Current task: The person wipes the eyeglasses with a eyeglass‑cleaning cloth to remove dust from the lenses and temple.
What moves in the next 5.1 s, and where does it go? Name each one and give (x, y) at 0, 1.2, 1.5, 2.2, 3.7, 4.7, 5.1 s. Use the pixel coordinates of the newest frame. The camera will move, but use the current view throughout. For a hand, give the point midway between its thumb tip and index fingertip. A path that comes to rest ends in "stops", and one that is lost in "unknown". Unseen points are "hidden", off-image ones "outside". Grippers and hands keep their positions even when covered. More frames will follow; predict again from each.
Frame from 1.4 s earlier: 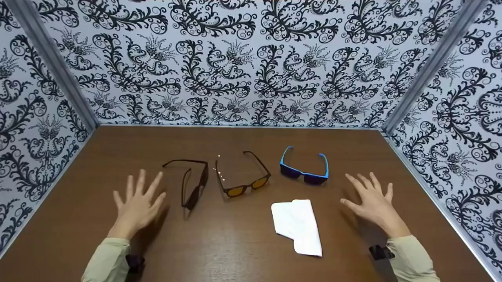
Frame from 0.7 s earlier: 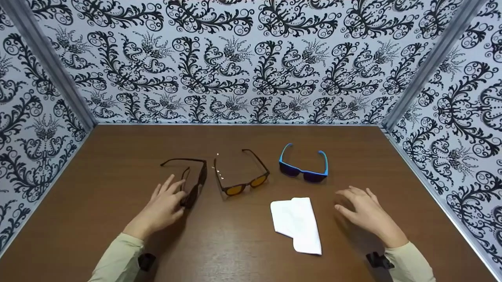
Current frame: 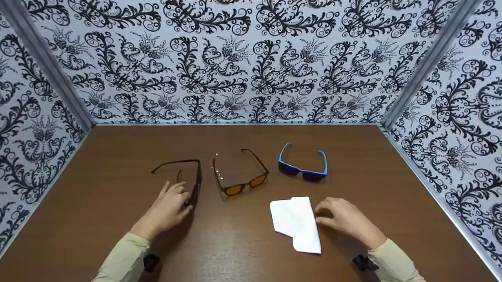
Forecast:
black sunglasses with dark lenses: (197, 184) (199, 169) (215, 168) (249, 163) (274, 159) (278, 151) (277, 152)
white cleaning cloth: (297, 222) (308, 203) (309, 197) (297, 195) (270, 190) (276, 174) (271, 184)
left hand: (191, 208) (184, 197) (201, 195) (234, 190) (259, 189) (263, 176) (261, 175)
right hand: (317, 219) (315, 192) (314, 185) (300, 182) (270, 176) (277, 162) (270, 172)

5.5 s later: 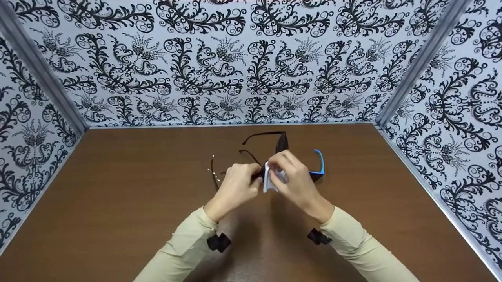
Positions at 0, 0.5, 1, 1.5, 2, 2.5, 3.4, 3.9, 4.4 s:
black sunglasses with dark lenses: (278, 150) (277, 160) (275, 157) (278, 161) (278, 158) (267, 162) (264, 173) (262, 171) (265, 166)
white cleaning cloth: (270, 179) (277, 182) (271, 193) (264, 198) (266, 188) (269, 194) (279, 173) (279, 176) (272, 177)
left hand: (261, 180) (262, 183) (260, 182) (259, 185) (259, 187) (251, 183) (244, 189) (241, 189) (245, 187)
right hand: (270, 169) (279, 171) (272, 181) (265, 185) (267, 179) (272, 183) (280, 162) (280, 163) (275, 166)

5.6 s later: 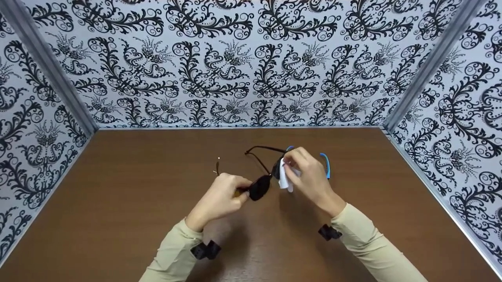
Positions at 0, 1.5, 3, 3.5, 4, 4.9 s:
black sunglasses with dark lenses: (271, 175) (269, 180) (261, 155) (248, 139) (243, 148) (240, 161)
white cleaning cloth: (285, 177) (284, 182) (285, 197) (280, 199) (273, 198) (256, 199)
left hand: (249, 195) (247, 200) (240, 169) (222, 156) (216, 162) (219, 180)
right hand: (287, 165) (286, 171) (289, 185) (286, 186) (279, 185) (259, 182)

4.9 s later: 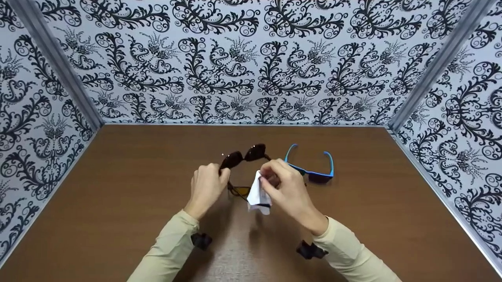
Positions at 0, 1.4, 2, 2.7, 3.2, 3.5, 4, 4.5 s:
black sunglasses with dark lenses: (244, 157) (277, 165) (280, 164) (290, 161) (280, 164) (287, 156) (294, 151) (285, 153)
white cleaning cloth: (259, 195) (256, 194) (256, 190) (261, 184) (267, 182) (268, 188) (271, 171) (273, 178)
left hand: (222, 176) (254, 189) (254, 189) (259, 185) (261, 183) (262, 179) (268, 178) (265, 181)
right hand: (262, 178) (254, 180) (254, 178) (258, 171) (267, 164) (264, 169) (270, 159) (272, 162)

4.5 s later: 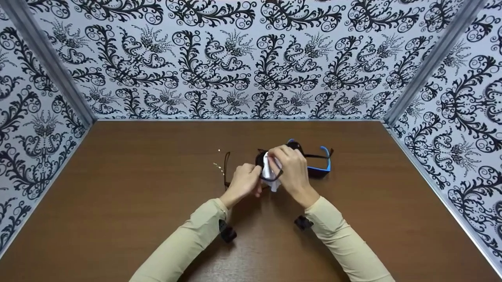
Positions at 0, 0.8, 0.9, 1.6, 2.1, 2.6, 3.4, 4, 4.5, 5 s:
black sunglasses with dark lenses: (282, 149) (271, 156) (271, 158) (276, 164) (278, 159) (279, 163) stops
white cleaning cloth: (271, 174) (275, 176) (276, 174) (287, 164) (287, 169) (289, 165) (287, 174) (287, 167) (290, 166) (290, 176)
right hand: (270, 158) (277, 162) (281, 159) (295, 150) (291, 152) (292, 151) (288, 159) (290, 155) (296, 151) (294, 160)

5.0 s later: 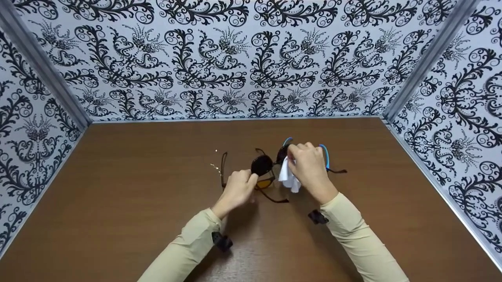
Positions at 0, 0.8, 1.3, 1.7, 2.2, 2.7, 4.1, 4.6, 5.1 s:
black sunglasses with dark lenses: (275, 163) (276, 165) (272, 164) (258, 158) (236, 152) (235, 157) (250, 162) (232, 151) (224, 149)
white cleaning cloth: (288, 175) (290, 169) (278, 175) (277, 190) (294, 196) (293, 189) (290, 182) (288, 185) (282, 192)
left hand: (254, 182) (256, 186) (253, 185) (241, 180) (218, 175) (215, 178) (227, 182) (213, 173) (207, 172)
right hand: (291, 159) (295, 155) (281, 164) (279, 179) (297, 183) (300, 174) (294, 167) (292, 170) (287, 178)

